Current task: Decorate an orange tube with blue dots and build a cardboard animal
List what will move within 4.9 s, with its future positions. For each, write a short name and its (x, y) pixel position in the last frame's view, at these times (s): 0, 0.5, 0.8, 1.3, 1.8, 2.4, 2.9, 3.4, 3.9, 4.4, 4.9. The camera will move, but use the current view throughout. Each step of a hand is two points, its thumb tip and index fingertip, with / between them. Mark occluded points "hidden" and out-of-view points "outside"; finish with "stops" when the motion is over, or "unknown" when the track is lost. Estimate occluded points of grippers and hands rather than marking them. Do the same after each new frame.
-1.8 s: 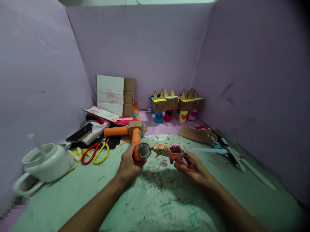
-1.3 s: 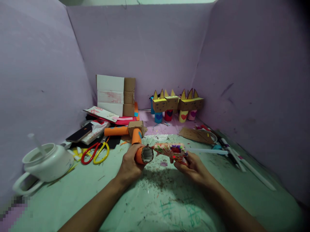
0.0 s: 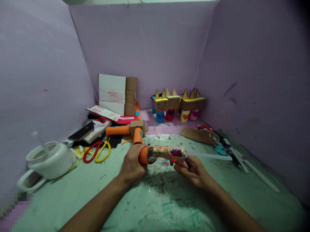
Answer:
patterned hot glue gun: (171, 154) (170, 156) (171, 158) (171, 160) (171, 160) (172, 161) (172, 160) (173, 157) (172, 158) (172, 159) (172, 161)
right hand: (172, 166)/(177, 169) (170, 169)/(177, 172) (172, 169)/(175, 173) (173, 171)/(173, 171) (174, 172)/(183, 175) (174, 172)/(170, 167) (173, 170)/(170, 166) (173, 168)/(171, 168) (173, 168)/(171, 169) (173, 169)/(170, 168) (173, 172)/(168, 165)

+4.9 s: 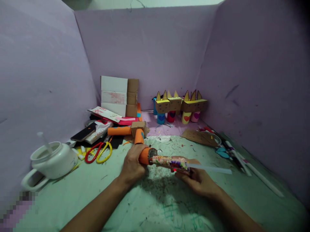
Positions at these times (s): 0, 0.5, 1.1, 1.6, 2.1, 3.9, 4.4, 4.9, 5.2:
short orange cardboard tube: (147, 156) (144, 152) (121, 140) (101, 134) (96, 134) (136, 152) stops
patterned hot glue gun: (173, 163) (176, 159) (189, 135) (174, 143) hidden hidden hidden hidden hidden
cardboard animal with blue-dotted orange body: (131, 131) (131, 131) (131, 131) (131, 131) (132, 131) (170, 143) (169, 143) (138, 150) (151, 144)
left hand: (143, 161)/(149, 149) (147, 159)/(146, 147) (133, 144)/(124, 136) (111, 135)/(105, 132) (105, 134)/(100, 132) (141, 160)/(138, 149) stops
right hand: (175, 173)/(169, 167) (177, 169)/(172, 168) (186, 143)/(184, 144) (173, 147)/(183, 152) (136, 132)/(139, 138) (172, 162)/(172, 154) (175, 165)/(181, 156) (129, 151)/(130, 125) (140, 147)/(138, 136)

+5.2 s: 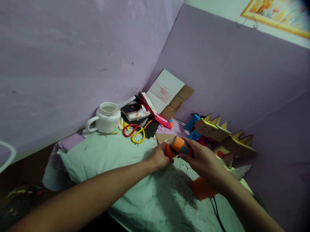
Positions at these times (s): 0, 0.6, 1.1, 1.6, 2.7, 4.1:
cardboard animal with blue-dotted orange body: (200, 159) (190, 154) (192, 158) (219, 167) (222, 167) (202, 164)
right hand: (182, 153)/(180, 141) (181, 155)/(179, 143) (180, 157)/(183, 137) (207, 193)/(209, 188) (226, 207)/(219, 192) (176, 151)/(176, 139)

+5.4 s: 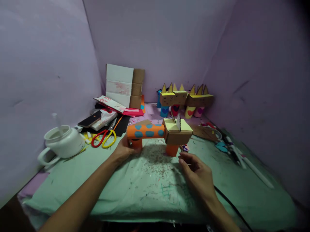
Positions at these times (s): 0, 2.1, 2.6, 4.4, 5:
patterned hot glue gun: (185, 148) (185, 131) (190, 127) (195, 139) (195, 139)
cardboard animal with blue-dotted orange body: (163, 132) hidden hidden hidden (150, 133)
right hand: (181, 158)/(180, 154) (185, 139)/(185, 132) (193, 137)/(196, 131) (139, 143)/(133, 123) (143, 139)/(138, 128)

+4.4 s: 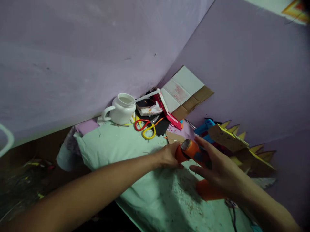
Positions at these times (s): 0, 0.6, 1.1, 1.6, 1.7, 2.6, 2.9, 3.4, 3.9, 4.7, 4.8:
short orange cardboard tube: hidden (181, 155) (180, 153) (179, 153) (179, 153) (177, 153) (178, 155) (178, 154) (181, 157) (191, 161) (190, 161)
cardboard animal with blue-dotted orange body: hidden (210, 161) (211, 161) (209, 161) (208, 161) (222, 166) (220, 166) (212, 162) (214, 165) (217, 166) (216, 166)
right hand: (192, 161)/(194, 137) (195, 160)/(193, 144) (193, 159)/(188, 144) (190, 157)/(186, 144) (190, 158)/(186, 145) (298, 205)/outside (235, 197)/(239, 194) (207, 186)/(210, 180) (208, 188)/(212, 185) (207, 189)/(211, 182) (207, 188)/(210, 181)

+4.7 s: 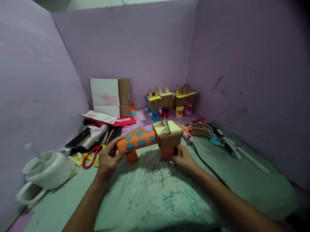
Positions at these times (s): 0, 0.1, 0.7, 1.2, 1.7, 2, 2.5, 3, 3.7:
short orange cardboard tube: (132, 156) (132, 156) (132, 156) (130, 156) (130, 156) (129, 152) (130, 152) (132, 154) (131, 150)
cardboard animal with blue-dotted orange body: (155, 137) (154, 138) (155, 138) (155, 137) (157, 137) (157, 131) (158, 132) (159, 136) (160, 130)
left hand: (126, 149)/(124, 138) (127, 148)/(124, 138) (127, 149)/(124, 139) (134, 162)/(128, 142) (137, 158)/(131, 151) (137, 155)/(132, 147) (137, 155)/(133, 148) (138, 157)/(133, 150) (138, 155)/(134, 146)
right hand: (163, 157)/(165, 148) (163, 157)/(165, 148) (165, 156)/(165, 147) (163, 157)/(165, 149) (164, 155)/(168, 150) (166, 151)/(168, 145) (167, 152)/(169, 146) (166, 153)/(167, 150) (169, 151)/(171, 148)

